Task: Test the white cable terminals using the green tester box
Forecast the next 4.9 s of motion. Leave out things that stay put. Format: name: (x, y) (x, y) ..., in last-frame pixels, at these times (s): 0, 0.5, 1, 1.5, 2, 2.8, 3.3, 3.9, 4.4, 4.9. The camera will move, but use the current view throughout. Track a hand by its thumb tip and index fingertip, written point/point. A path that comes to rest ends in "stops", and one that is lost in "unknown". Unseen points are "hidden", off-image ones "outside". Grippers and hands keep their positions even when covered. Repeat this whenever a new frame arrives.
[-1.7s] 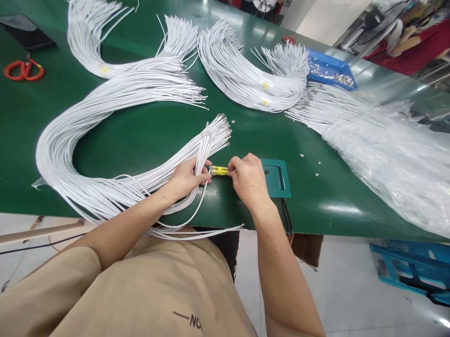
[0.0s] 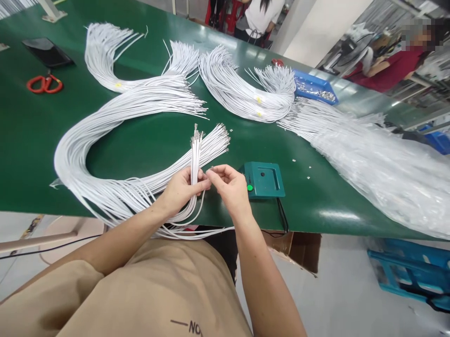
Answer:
handful of white cables: (195, 175) (195, 175) (193, 175) (198, 175) (200, 173) (202, 173) (197, 174) (191, 179) (185, 178) (185, 176)
left hand: (213, 181)/(202, 179) (213, 183)/(202, 180) (211, 183)/(202, 181) (214, 181)/(215, 167) (215, 180)/(214, 167) (212, 179)/(211, 169) (209, 181)/(209, 168) (204, 175)/(207, 178) (200, 176)/(204, 172) (205, 184)/(194, 180)
right hand: (207, 172)/(209, 175) (216, 172)/(212, 174) (218, 167)/(211, 172) (217, 173)/(214, 179) (229, 170)/(227, 170) (233, 172)/(228, 173) (212, 184)/(209, 186) (187, 235)/(192, 239) (207, 165)/(208, 172) (203, 169)/(203, 175)

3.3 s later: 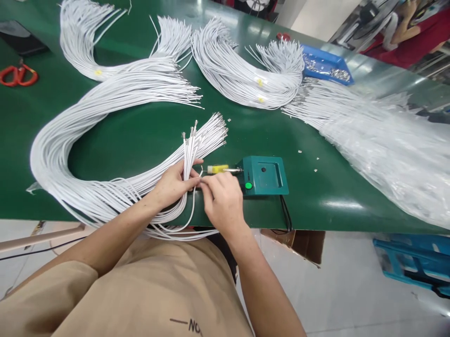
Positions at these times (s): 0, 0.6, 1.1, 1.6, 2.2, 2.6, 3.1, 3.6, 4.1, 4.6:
handful of white cables: (188, 172) (181, 178) (171, 178) (171, 177) (173, 180) (174, 180) (177, 181) (181, 180) (190, 173) (193, 171)
left hand: (202, 180)/(203, 164) (195, 174)/(199, 176) (188, 175)/(194, 171) (195, 185)/(183, 180) (195, 185)/(181, 184) (195, 186)/(181, 185) (196, 187)/(202, 170) (198, 189)/(205, 169) (205, 180)/(207, 168) (207, 174)/(206, 163)
right hand: (204, 184)/(201, 185) (178, 240)/(184, 244) (195, 164)/(198, 170) (191, 168)/(193, 174) (206, 165)/(196, 164) (204, 167)/(199, 177) (201, 178)/(202, 182) (200, 178)/(198, 185) (216, 172)/(214, 166) (229, 168)/(225, 172)

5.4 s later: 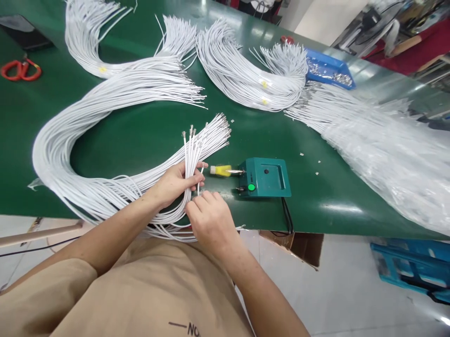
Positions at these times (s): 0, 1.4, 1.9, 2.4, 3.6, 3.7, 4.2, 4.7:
handful of white cables: (190, 174) (183, 181) (183, 183) (181, 182) (195, 173) stops
left hand: (205, 175)/(206, 166) (206, 186)/(195, 185) (205, 189)/(190, 189) (202, 186)/(192, 185) (214, 178)/(211, 165) stops
right hand: (191, 207)/(192, 213) (207, 174)/(205, 176) (208, 166)/(205, 179) (206, 176)/(204, 172) (229, 175)/(225, 170) (229, 175)/(226, 169) (230, 171)/(225, 169) (226, 167)/(223, 158)

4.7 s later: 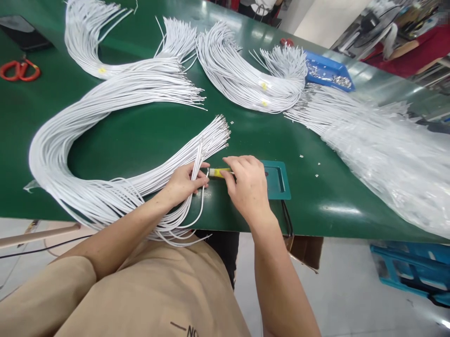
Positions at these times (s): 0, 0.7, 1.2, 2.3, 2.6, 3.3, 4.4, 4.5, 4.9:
handful of white cables: (195, 174) (186, 178) (187, 181) (185, 180) (186, 180) (192, 175) (192, 173) (188, 173) (188, 176)
left hand: (211, 180)/(209, 167) (202, 175)/(204, 174) (205, 184)/(209, 175) (205, 185)/(205, 187) (205, 184)/(204, 185) (210, 181)/(211, 167) (209, 177)/(206, 166) (206, 177)/(204, 166) (203, 175)/(206, 177)
right hand: (225, 169)/(223, 160) (181, 242)/(189, 247) (202, 174)/(205, 180) (208, 166)/(203, 176) (212, 171)/(204, 173) (225, 171)/(223, 165) (215, 180)/(213, 179) (195, 198)/(195, 200) (186, 240)/(184, 241)

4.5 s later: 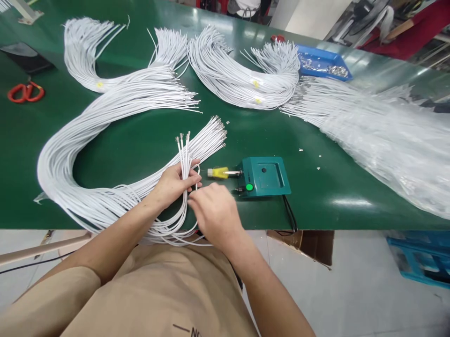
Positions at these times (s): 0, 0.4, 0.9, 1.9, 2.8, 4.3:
left hand: (204, 177)/(201, 166) (200, 175)/(203, 177) (200, 189)/(193, 178) (201, 183)/(188, 182) (197, 179)/(202, 169) (208, 179)/(204, 165)
right hand: (193, 198)/(194, 200) (188, 240)/(186, 241) (186, 219)/(188, 237) (199, 168)/(196, 174) (207, 175)/(202, 177) (206, 163)/(207, 168)

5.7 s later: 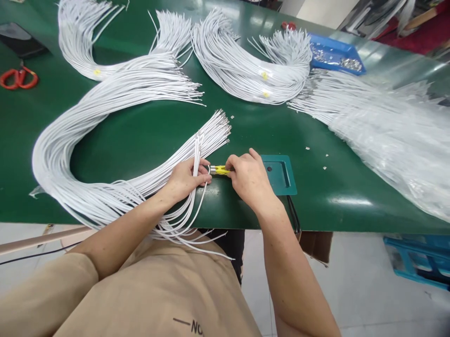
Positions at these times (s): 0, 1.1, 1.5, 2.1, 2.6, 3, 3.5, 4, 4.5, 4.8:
handful of white cables: (196, 170) (165, 201) (182, 232) (177, 200) (171, 194) (163, 190) (175, 185) (189, 173) (194, 171) (198, 171)
left hand: (213, 177)/(209, 166) (194, 207)/(194, 194) (201, 242)/(188, 227) (205, 208)/(187, 204) (203, 197)/(183, 195) (197, 193)/(180, 191) (198, 190)/(204, 165) (207, 177)/(209, 163) (209, 175)/(207, 164) (209, 177)/(210, 166)
right hand: (233, 169)/(227, 169) (219, 211)/(217, 211) (204, 221)/(205, 216) (203, 192)/(205, 192) (208, 171)/(200, 179) (204, 174)/(195, 177) (203, 175)/(200, 180) (224, 170)/(222, 166) (234, 170)/(228, 172) (232, 170)/(227, 172)

